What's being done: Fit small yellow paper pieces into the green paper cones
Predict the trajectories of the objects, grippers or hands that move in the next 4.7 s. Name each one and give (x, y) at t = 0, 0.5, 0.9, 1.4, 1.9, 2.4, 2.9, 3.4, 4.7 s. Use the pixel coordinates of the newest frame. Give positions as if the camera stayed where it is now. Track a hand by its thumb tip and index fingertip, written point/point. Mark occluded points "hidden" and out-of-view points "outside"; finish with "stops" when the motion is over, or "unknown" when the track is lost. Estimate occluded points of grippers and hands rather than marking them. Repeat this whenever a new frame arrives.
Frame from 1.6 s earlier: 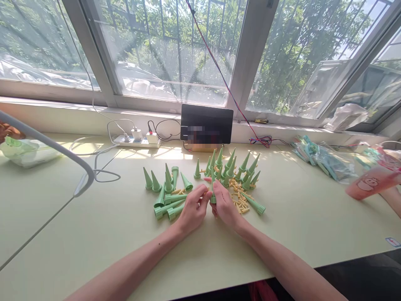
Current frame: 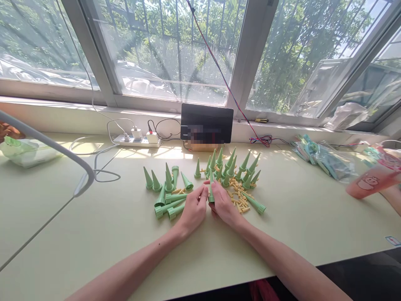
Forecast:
left hand: (210, 188)/(208, 200) (212, 185)/(204, 198) (211, 188)/(208, 200) (212, 193)/(208, 203) (214, 196)/(206, 205) (215, 196)/(205, 203) (215, 196)/(212, 189) (215, 196)/(212, 192) (215, 195)/(208, 185)
right hand: (212, 183)/(203, 185) (212, 185)/(204, 186) (213, 182)/(204, 185) (214, 179)/(204, 185) (210, 179)/(210, 196) (208, 181)/(209, 199) (209, 180)/(208, 201) (207, 184)/(206, 201) (208, 182)/(207, 198)

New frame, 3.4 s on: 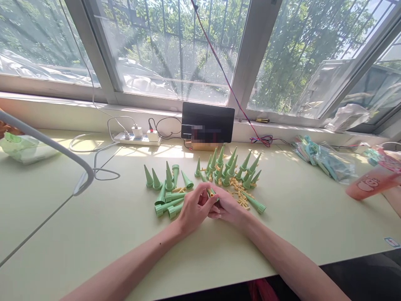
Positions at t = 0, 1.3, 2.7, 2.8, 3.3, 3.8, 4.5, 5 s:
green paper cone: (209, 189) (212, 190) (209, 201) (209, 201) (205, 189) stops
small yellow piece: (212, 195) (210, 195) hidden hidden hidden (202, 203) stops
left hand: (215, 195)/(212, 191) (215, 194)/(208, 184) (201, 191)/(207, 191) (201, 191)/(207, 191) (203, 190)/(208, 191) (230, 227)/(222, 232) (228, 224)/(216, 234) (221, 215)/(221, 226)
right hand: (207, 183)/(206, 200) (208, 181)/(207, 197) (209, 189)/(216, 199) (209, 189)/(214, 199) (210, 188)/(211, 198) (214, 180)/(217, 190) (216, 178)/(226, 192) (218, 178)/(215, 185)

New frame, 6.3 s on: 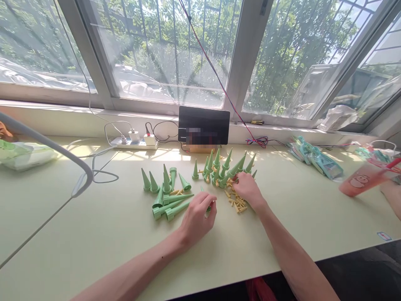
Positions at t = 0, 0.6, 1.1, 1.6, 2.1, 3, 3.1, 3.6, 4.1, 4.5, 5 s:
left hand: (213, 202)/(217, 205) (214, 203)/(218, 206) (214, 204)/(218, 207) (214, 204)/(219, 207) (214, 204)/(218, 207) (214, 205)/(219, 208) (215, 205)/(219, 208) (215, 205)/(219, 208) (215, 207)/(220, 209) (215, 208)/(220, 212) (218, 192)/(226, 194)
right hand: (237, 184)/(233, 184) (236, 182)/(233, 180) (229, 179)/(232, 176) (229, 172)/(232, 177) (228, 174)/(231, 178) (228, 175)/(231, 183) (226, 175)/(229, 184) (222, 180)/(222, 173) (223, 175)/(220, 170) (230, 174)/(225, 176) (234, 146)/(233, 146)

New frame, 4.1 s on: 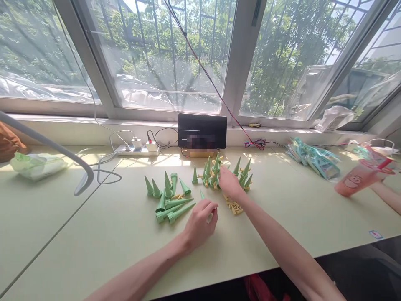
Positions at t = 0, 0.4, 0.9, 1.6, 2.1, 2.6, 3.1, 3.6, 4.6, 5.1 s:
left hand: (214, 209)/(218, 212) (214, 211)/(219, 214) (216, 196)/(224, 197) (223, 187)/(228, 180) (221, 188)/(228, 184) (222, 189)/(229, 184) (221, 189)/(228, 186) (222, 187)/(227, 186) (220, 185)/(229, 181) (219, 188)/(227, 186)
right hand: (222, 179)/(219, 174) (227, 178)/(223, 180) (231, 151)/(231, 151) (219, 164)/(216, 163) (220, 163)/(218, 163) (223, 161)/(219, 162) (228, 163)/(221, 166) (228, 165)/(221, 166) (255, 154)/(251, 149) (244, 185)/(258, 167)

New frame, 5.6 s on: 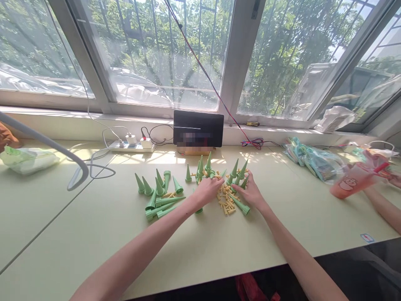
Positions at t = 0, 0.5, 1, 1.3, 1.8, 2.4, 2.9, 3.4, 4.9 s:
green paper cone: (199, 209) (199, 209) (199, 209) (199, 209) (199, 209) (194, 206) (194, 205) (195, 205) (192, 201)
bunch of green paper cones: (239, 176) (239, 174) (234, 171) (231, 170) (226, 171) stops
left hand: (211, 187)/(219, 188) (210, 193)/(214, 199) (210, 195)/(216, 197) (208, 194)/(214, 193) (195, 203)/(202, 200) (199, 206)/(200, 204) (200, 206)/(200, 202) (199, 208)/(200, 203) (194, 204)/(197, 194)
right hand: (233, 183)/(240, 172) (231, 182)/(236, 178) (227, 179)/(231, 175) (225, 178)/(229, 173) (230, 184)/(240, 169) (223, 176)/(221, 178) (227, 187)/(225, 190) (228, 187)/(226, 190) (216, 185)/(216, 185)

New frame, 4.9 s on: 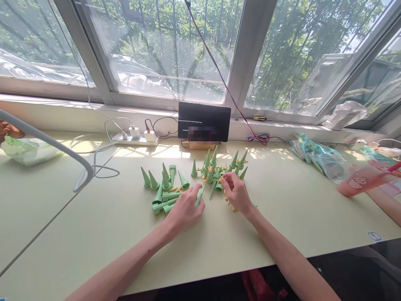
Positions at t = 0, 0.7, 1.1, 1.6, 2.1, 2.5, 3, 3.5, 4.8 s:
green paper cone: (200, 196) (201, 188) (196, 187) (196, 187) (198, 188) stops
small yellow piece: (221, 176) (213, 182) (210, 186) (207, 190) (206, 192) stops
left hand: (200, 199)/(203, 189) (201, 188)/(198, 180) (196, 182)/(194, 180) (202, 184)/(195, 181) (204, 188)/(198, 183) (207, 192)/(198, 182) (207, 194)/(198, 182) (208, 195)/(200, 182) (208, 195)/(202, 182)
right hand: (223, 180)/(223, 181) (216, 185)/(217, 185) (213, 189)/(213, 188) (212, 191)/(210, 191) (210, 193)/(209, 193) (209, 193)/(209, 193) (207, 195)/(209, 194) (207, 194)/(209, 194) (209, 193)/(212, 203)

